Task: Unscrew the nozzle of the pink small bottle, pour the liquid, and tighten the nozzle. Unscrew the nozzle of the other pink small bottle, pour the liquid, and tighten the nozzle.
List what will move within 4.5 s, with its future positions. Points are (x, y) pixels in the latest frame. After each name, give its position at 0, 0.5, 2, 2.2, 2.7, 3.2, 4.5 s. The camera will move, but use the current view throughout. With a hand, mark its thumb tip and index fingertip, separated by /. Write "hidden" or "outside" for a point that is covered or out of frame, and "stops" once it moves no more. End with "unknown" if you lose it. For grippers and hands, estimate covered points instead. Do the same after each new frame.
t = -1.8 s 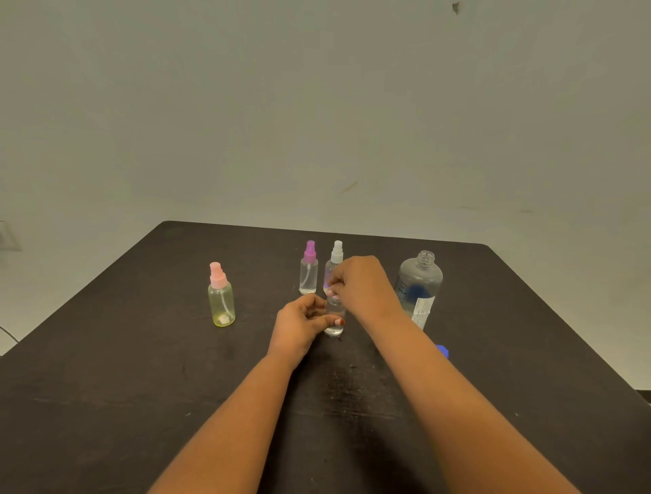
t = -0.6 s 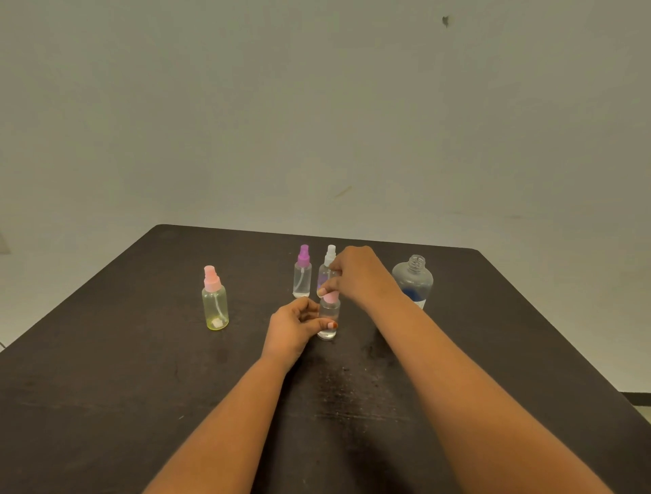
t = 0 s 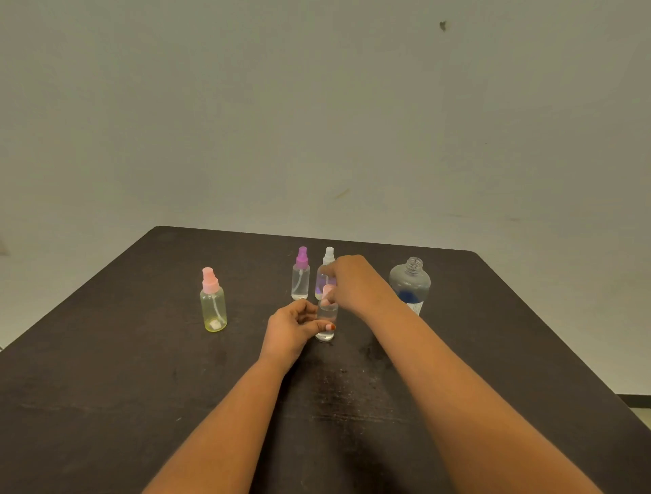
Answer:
small clear bottle: (327, 321) (326, 320) (326, 320) (325, 321) (325, 322) (326, 319) (272, 277)
pink screw cap: (329, 293) (329, 298) (329, 294) (329, 292) (328, 293) (327, 295) (274, 256)
left hand: (332, 330)/(322, 319) (330, 328)/(321, 319) (330, 328)/(323, 318) (325, 327)/(323, 319) (327, 325)/(325, 316) (320, 325)/(323, 308) (266, 285)/(264, 267)
right hand: (328, 293)/(325, 282) (323, 291)/(328, 288) (326, 292)/(321, 279) (330, 286)/(324, 285) (331, 291)/(323, 279) (335, 328)/(327, 314) (273, 305)/(278, 273)

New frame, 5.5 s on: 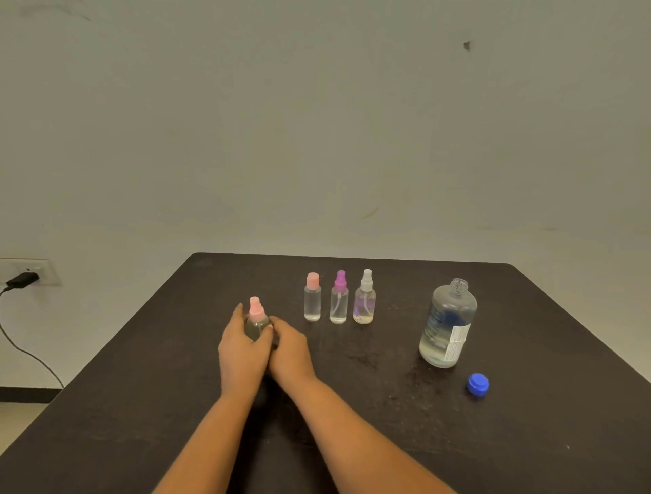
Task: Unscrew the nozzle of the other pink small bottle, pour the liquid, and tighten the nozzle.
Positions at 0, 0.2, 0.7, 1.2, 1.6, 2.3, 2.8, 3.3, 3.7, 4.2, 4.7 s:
small yellowish spray bottle: (256, 328) (265, 327) (354, 342) (372, 349) stops
pink spray nozzle with tube: (256, 310) (264, 307) (353, 316) (371, 322) stops
left hand: (268, 326)/(245, 305) (274, 323)/(270, 307) (361, 343)/(358, 317) (379, 353)/(372, 324) (384, 352)/(373, 321) (375, 347)/(376, 321) (371, 345)/(372, 319) (369, 348)/(376, 320) stops
right hand: (263, 335)/(257, 326) (270, 334)/(257, 326) (362, 351)/(346, 330) (379, 357)/(369, 333) (381, 334)/(386, 316) (365, 324)/(374, 324) (374, 326)/(370, 321) (362, 329)/(377, 324) (374, 326)/(365, 320) (373, 323)/(369, 323) (369, 323)/(372, 318)

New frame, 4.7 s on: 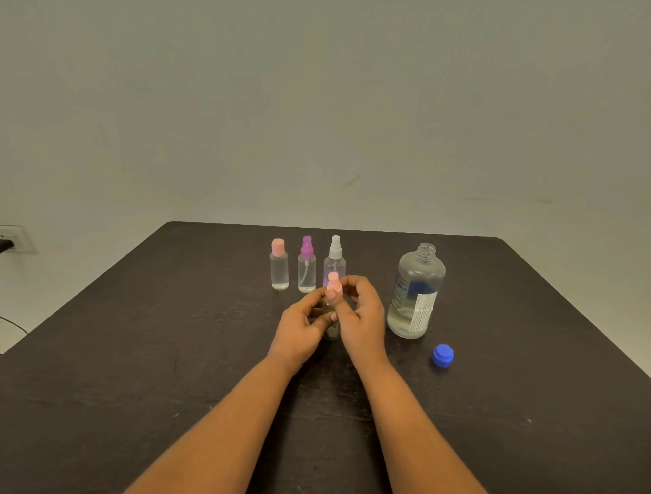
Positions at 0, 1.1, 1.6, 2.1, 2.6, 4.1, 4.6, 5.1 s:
pink spray nozzle with tube: (334, 284) (334, 283) (334, 283) (335, 283) (335, 283) (346, 371) (338, 377) (332, 376)
left hand: (333, 314)/(340, 286) (331, 314)/(340, 287) (332, 314)/(340, 286) (332, 314)/(339, 287) (333, 314)/(340, 286) (336, 315)/(333, 286) (339, 326)/(329, 289) (344, 322)/(325, 285)
right hand: (328, 288)/(333, 284) (329, 291)/(333, 286) (328, 290)/(335, 282) (329, 291)/(333, 286) (329, 289)/(334, 285) (360, 374)/(331, 361) (356, 377)/(322, 359) (421, 264)/(468, 251)

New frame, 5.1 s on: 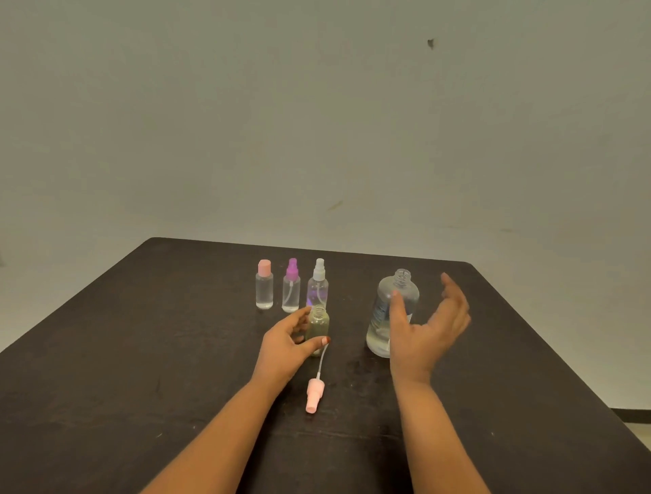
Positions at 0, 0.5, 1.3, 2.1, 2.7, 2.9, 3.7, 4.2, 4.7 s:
large clear labeled bottle: (392, 314) (394, 312) (375, 298) (369, 298) (374, 298) (375, 297) (379, 294) stops
left hand: (326, 341)/(309, 306) (330, 340)/(314, 307) (335, 337)/(326, 308) (329, 338)/(321, 306) (327, 338)/(323, 308) stops
right hand: (398, 289)/(438, 277) (367, 311)/(413, 300) (355, 310)/(388, 281) (374, 322)/(373, 277) (381, 319)/(372, 276) (385, 320)/(373, 274) (388, 314)/(373, 270) stops

